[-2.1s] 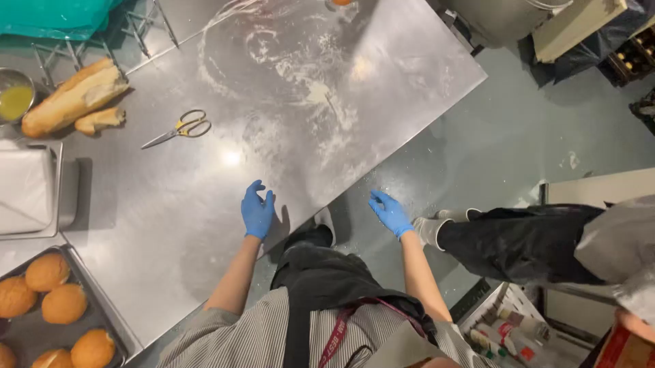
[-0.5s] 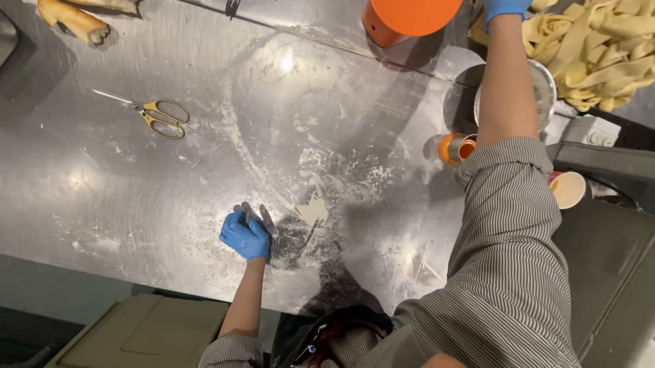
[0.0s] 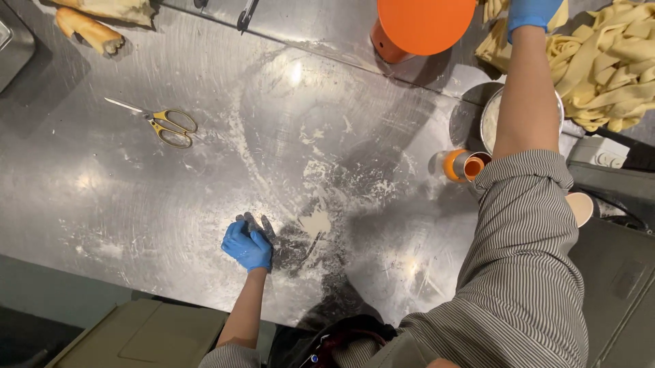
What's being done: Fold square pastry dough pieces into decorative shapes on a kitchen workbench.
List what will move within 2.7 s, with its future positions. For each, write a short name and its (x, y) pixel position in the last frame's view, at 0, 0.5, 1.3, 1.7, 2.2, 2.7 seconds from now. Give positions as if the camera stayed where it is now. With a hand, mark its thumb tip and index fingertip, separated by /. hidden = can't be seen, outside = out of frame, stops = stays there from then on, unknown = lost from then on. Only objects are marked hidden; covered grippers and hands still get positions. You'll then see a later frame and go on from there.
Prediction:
folded dough triangle: hidden (520, 24) (247, 217) (283, 79) (236, 88) (182, 161)
left hand: (254, 228)/(242, 221) (255, 231)/(244, 223) (217, 237)/(219, 229) (200, 202)/(191, 195) (205, 195)/(194, 183) (201, 195)/(189, 188)

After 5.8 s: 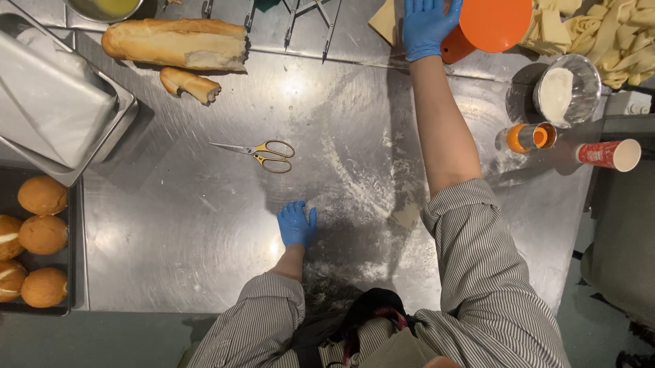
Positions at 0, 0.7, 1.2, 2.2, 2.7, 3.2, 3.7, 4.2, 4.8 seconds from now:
bunch of folded dough pieces: hidden hidden outside (277, 214) (295, 221) (288, 223) stops
slit pastry dough square: hidden hidden hidden hidden hidden hidden hidden (198, 298) (182, 251)
slit pastry dough square: hidden hidden hidden hidden hidden (344, 251) (311, 243) (240, 223) (240, 223)
left hand: (314, 209)/(302, 202) (324, 136)/(324, 127) outside (216, 234)/(229, 215) (220, 261)/(209, 248) (319, 258)/(341, 263) (287, 283)/(302, 267) (188, 291)/(190, 278) (170, 247)/(167, 239)

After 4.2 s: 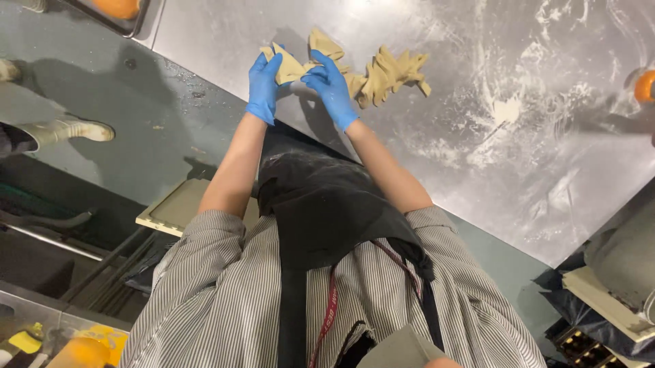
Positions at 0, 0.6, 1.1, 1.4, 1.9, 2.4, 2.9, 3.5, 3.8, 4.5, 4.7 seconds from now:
slit pastry dough square: (287, 65) (257, 35) (249, 18) (251, 15) (252, 14) (254, 8) (261, 21) stops
left hand: (278, 54)/(281, 44) (250, 21)/(246, 14) (246, 22)/(253, 13) (250, 24)/(256, 13) (247, 18)/(251, 9) (250, 14)/(254, 5) (251, 24)/(250, 14) (261, 23)/(258, 18) (254, 19)/(253, 16) (255, 25)/(244, 16) (254, 23)/(242, 14)
right hand: (311, 79)/(314, 50) (267, 31)/(261, 10) (242, 31)/(254, 16) (245, 27)/(255, 15) (257, 21)/(262, 14) (258, 16)/(264, 13) (274, 15)/(274, 19) (262, 23)/(267, 15) (268, 20)/(273, 13) (273, 25)/(283, 11) (274, 21)/(281, 5)

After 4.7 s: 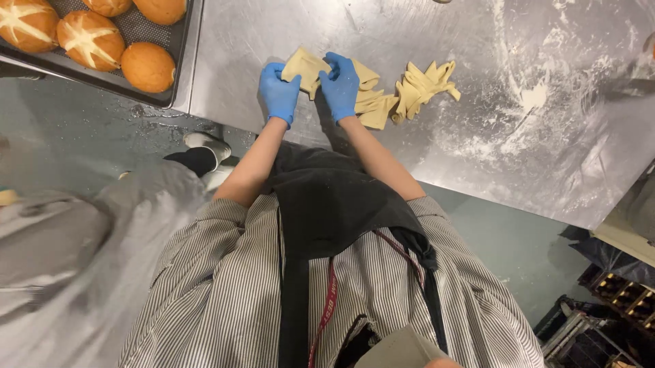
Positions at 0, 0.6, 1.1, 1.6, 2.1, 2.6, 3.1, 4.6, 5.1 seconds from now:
slit pastry dough square: (305, 70) (306, 69) (305, 65) (302, 72) (300, 79) (311, 77) (313, 78) (321, 76) (322, 70)
left hand: (298, 75)/(285, 69) (287, 70)/(280, 63) (303, 82)/(300, 80) (294, 67)/(289, 69) (293, 74)/(288, 58) (309, 70)/(308, 63) (307, 66)/(305, 59) (315, 64)/(312, 57) (317, 80)/(319, 60)
right hand: (321, 71)/(328, 55) (328, 74)/(326, 59) (314, 79)/(318, 74) (306, 56)/(304, 49) (303, 69)/(305, 64) (317, 90)/(317, 85) (321, 97)/(321, 92) (318, 88)/(326, 87) (319, 92)/(330, 88)

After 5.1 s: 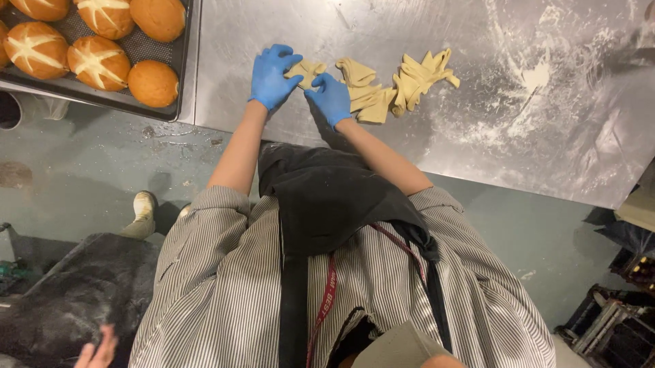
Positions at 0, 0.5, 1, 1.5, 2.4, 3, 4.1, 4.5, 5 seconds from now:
slit pastry dough square: (306, 74) (310, 77) (335, 19) (322, 15) stops
slit pastry dough square: (358, 72) (355, 75) (351, 75) (374, 83) (298, 77) (305, 73) (306, 67) (304, 78) (303, 77)
left hand: (301, 83)/(300, 64) (304, 79)/(300, 66) (334, 14)/(336, 7) (324, 59)/(326, 49) (298, 79)/(292, 70) (304, 83)/(300, 69) (303, 79)/(303, 71) (299, 80)/(297, 77) (290, 76)/(289, 71)
right hand: (305, 94)/(315, 90) (373, 70)/(376, 62) (356, 78)/(363, 68) (377, 84)/(379, 70) (308, 83)/(304, 79) (311, 81)/(309, 83) (309, 81)/(309, 79) (312, 79)/(310, 79) (311, 80)/(313, 71)

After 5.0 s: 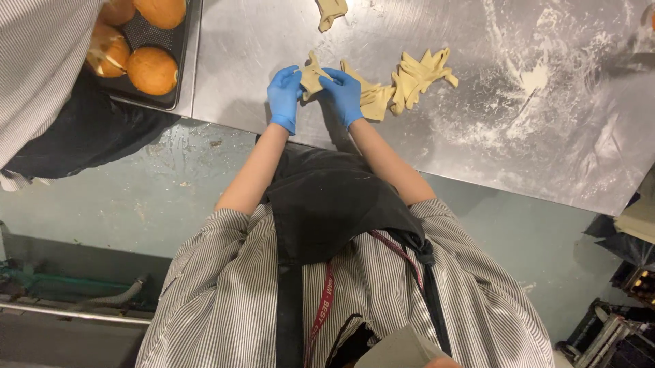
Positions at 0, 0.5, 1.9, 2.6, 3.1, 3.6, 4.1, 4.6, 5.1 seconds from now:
slit pastry dough square: (312, 77) (294, 84) (306, 89) (307, 85) (306, 87) (309, 85) (307, 88) (304, 87) (300, 88)
left hand: (300, 74)/(299, 70) (278, 82)/(279, 76) (299, 86)/(301, 80) (309, 98)/(306, 96) (294, 78)/(289, 73) (305, 97)/(302, 91) (304, 98)/(300, 92) (305, 104)/(298, 100) (294, 83)/(288, 84)
right hand: (322, 79)/(323, 71) (317, 84)/(318, 75) (317, 83)/(314, 78) (313, 94)/(312, 88) (306, 109)/(306, 107) (305, 115)/(306, 106) (307, 114)/(307, 108) (307, 115)/(307, 110) (304, 76)/(305, 73)

